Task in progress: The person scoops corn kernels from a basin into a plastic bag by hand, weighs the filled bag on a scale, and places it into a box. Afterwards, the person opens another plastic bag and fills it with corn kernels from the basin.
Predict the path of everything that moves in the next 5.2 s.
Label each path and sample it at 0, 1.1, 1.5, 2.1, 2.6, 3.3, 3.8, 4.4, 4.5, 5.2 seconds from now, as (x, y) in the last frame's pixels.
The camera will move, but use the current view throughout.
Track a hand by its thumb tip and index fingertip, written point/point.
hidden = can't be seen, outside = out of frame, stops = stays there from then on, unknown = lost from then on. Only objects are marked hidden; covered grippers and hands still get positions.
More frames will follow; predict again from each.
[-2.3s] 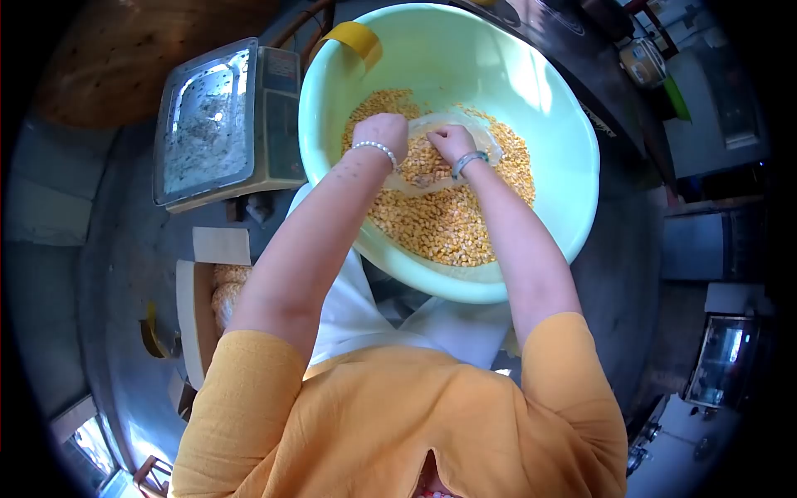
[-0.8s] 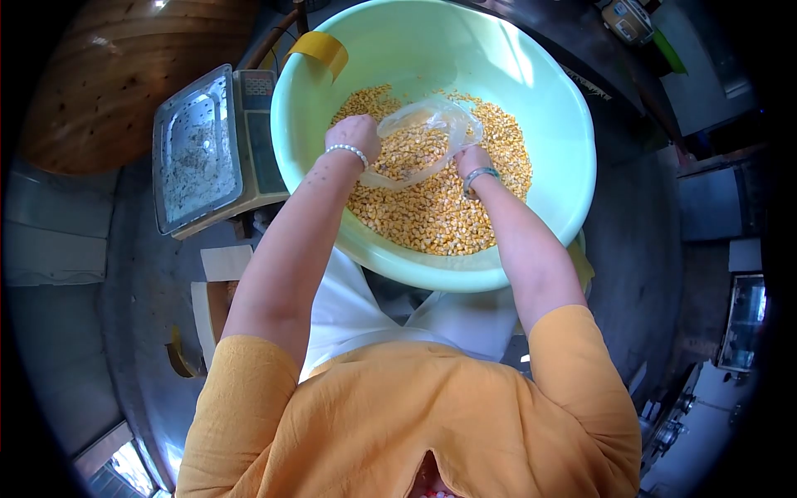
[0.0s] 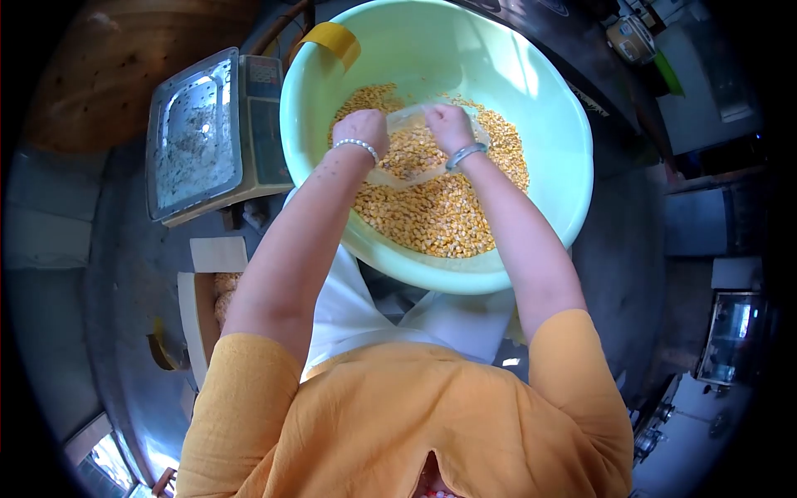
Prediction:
right hand: (422, 109)/(427, 125) (388, 226)/(379, 209) (387, 228)/(385, 214) (386, 218)/(397, 212) (419, 119)/(425, 130) (433, 125)/(429, 123) (402, 234)/(391, 218) (395, 229)/(403, 218) (394, 224)/(403, 216) (411, 149)/(421, 157)

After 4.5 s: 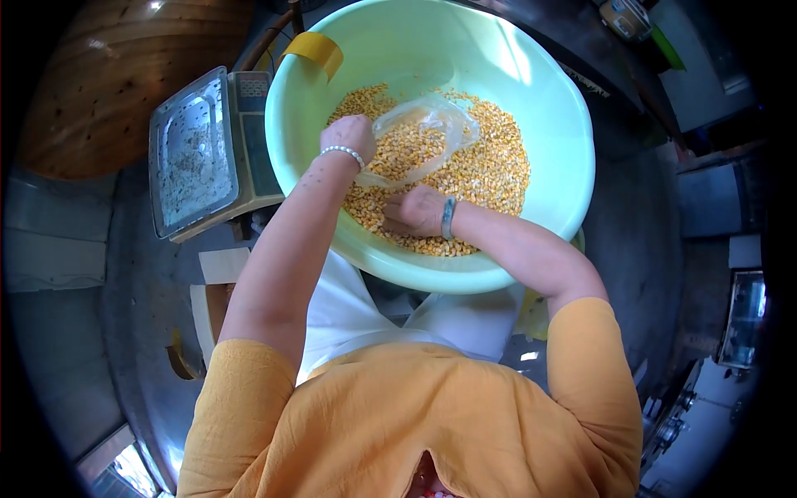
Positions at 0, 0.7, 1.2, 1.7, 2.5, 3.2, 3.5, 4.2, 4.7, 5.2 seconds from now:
left hand: (360, 138)/(361, 136) (362, 138)/(364, 135) (364, 137)/(366, 137) (366, 133)/(365, 135) (368, 126)/(360, 132) (359, 118)/(355, 121) (355, 117)/(351, 123) (354, 124)/(354, 124) stops
right hand: (389, 226)/(397, 217) (396, 150)/(408, 156) (416, 110)/(421, 113) (422, 189)/(414, 174) (407, 212)/(411, 204) (394, 155)/(408, 154) (368, 142)/(377, 141) (406, 186)/(397, 177) (396, 232)/(386, 214) (392, 224)/(402, 214)

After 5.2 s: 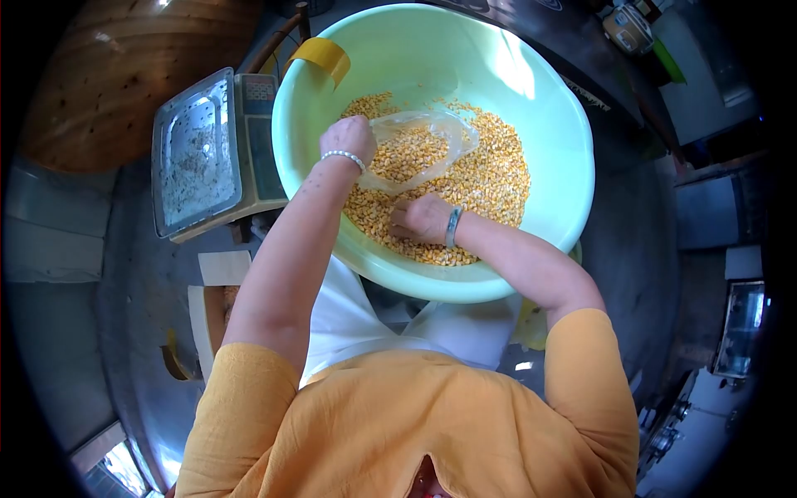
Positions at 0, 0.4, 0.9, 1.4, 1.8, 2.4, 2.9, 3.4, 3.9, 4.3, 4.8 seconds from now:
clear plastic bag of corn kernels: (413, 149) (414, 149) (400, 155) (405, 152) (413, 151) (414, 149) (415, 149) (400, 155) (400, 159) (413, 151) (413, 150)
right hand: (394, 232)/(404, 223) (397, 223)/(407, 214) (404, 137)/(413, 135) (423, 128)/(420, 125) (449, 178)/(457, 175) (436, 183)/(443, 178) (435, 183)/(443, 185) (400, 127)/(409, 135) (404, 131)/(400, 131) (445, 192)/(439, 188) (412, 207)/(417, 199)

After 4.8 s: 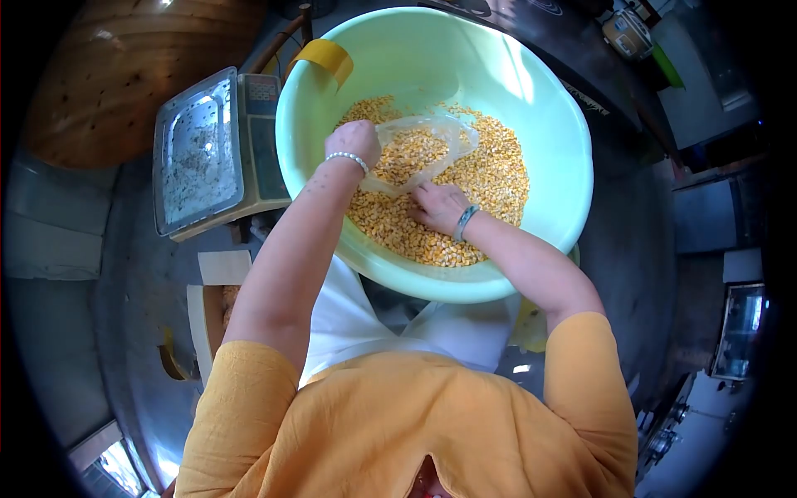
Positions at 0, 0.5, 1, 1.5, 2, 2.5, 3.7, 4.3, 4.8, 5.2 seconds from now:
clear plastic bag of corn kernels: (415, 152) (416, 152) (408, 155) (408, 157) (412, 154) (431, 139) (196, 133) (175, 144) (189, 139) (189, 139)
left hand: (365, 141)/(365, 141) (366, 141)/(366, 141) (373, 136)/(371, 141) (378, 141)/(371, 143) (365, 161)/(364, 157) (372, 134)/(371, 131) (154, 166)/(158, 170) (145, 175)/(134, 164) (227, 186)/(221, 170) (412, 200)/(392, 191)
right hand: (413, 209)/(418, 200) (417, 204)/(422, 203) (412, 142)/(421, 148) (407, 130)/(411, 133) (428, 131)/(436, 125) (462, 97)/(462, 103) (150, 85)/(156, 84) (172, 139)/(161, 142) (265, 190)/(250, 192) (339, 251)/(321, 234)

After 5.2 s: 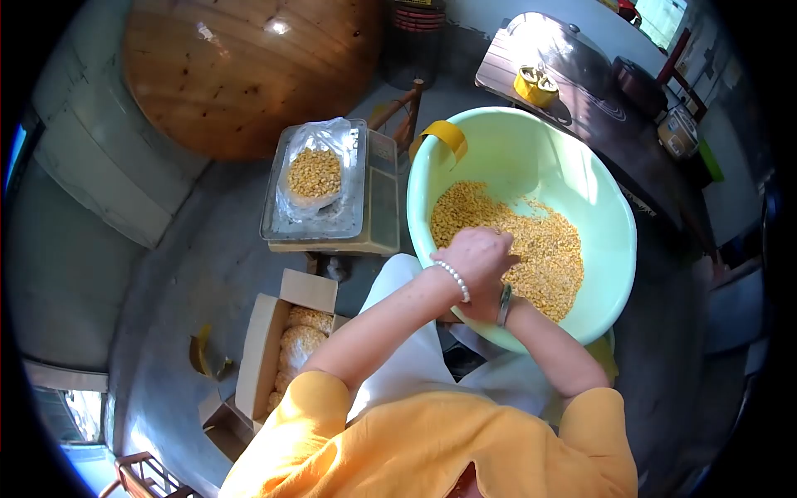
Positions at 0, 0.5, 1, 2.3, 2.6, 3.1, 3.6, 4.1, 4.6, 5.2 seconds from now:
left hand: (514, 262)/(501, 254) (541, 295)/(527, 295) (531, 280)/(523, 278) (530, 272)/(526, 270) (436, 198)/(436, 193) (334, 168)/(317, 162) (313, 167)/(311, 169) (446, 183)/(443, 194) (466, 257)/(465, 254) (467, 266)/(464, 264)
right hand: (448, 292)/(438, 275) (463, 289)/(463, 285) (462, 290)/(462, 287) (462, 286)/(460, 284) (462, 284)/(461, 283) (461, 285)/(459, 284) (462, 285)/(459, 284) (462, 284)/(460, 285) (467, 289)/(464, 288) (465, 297)/(462, 290)

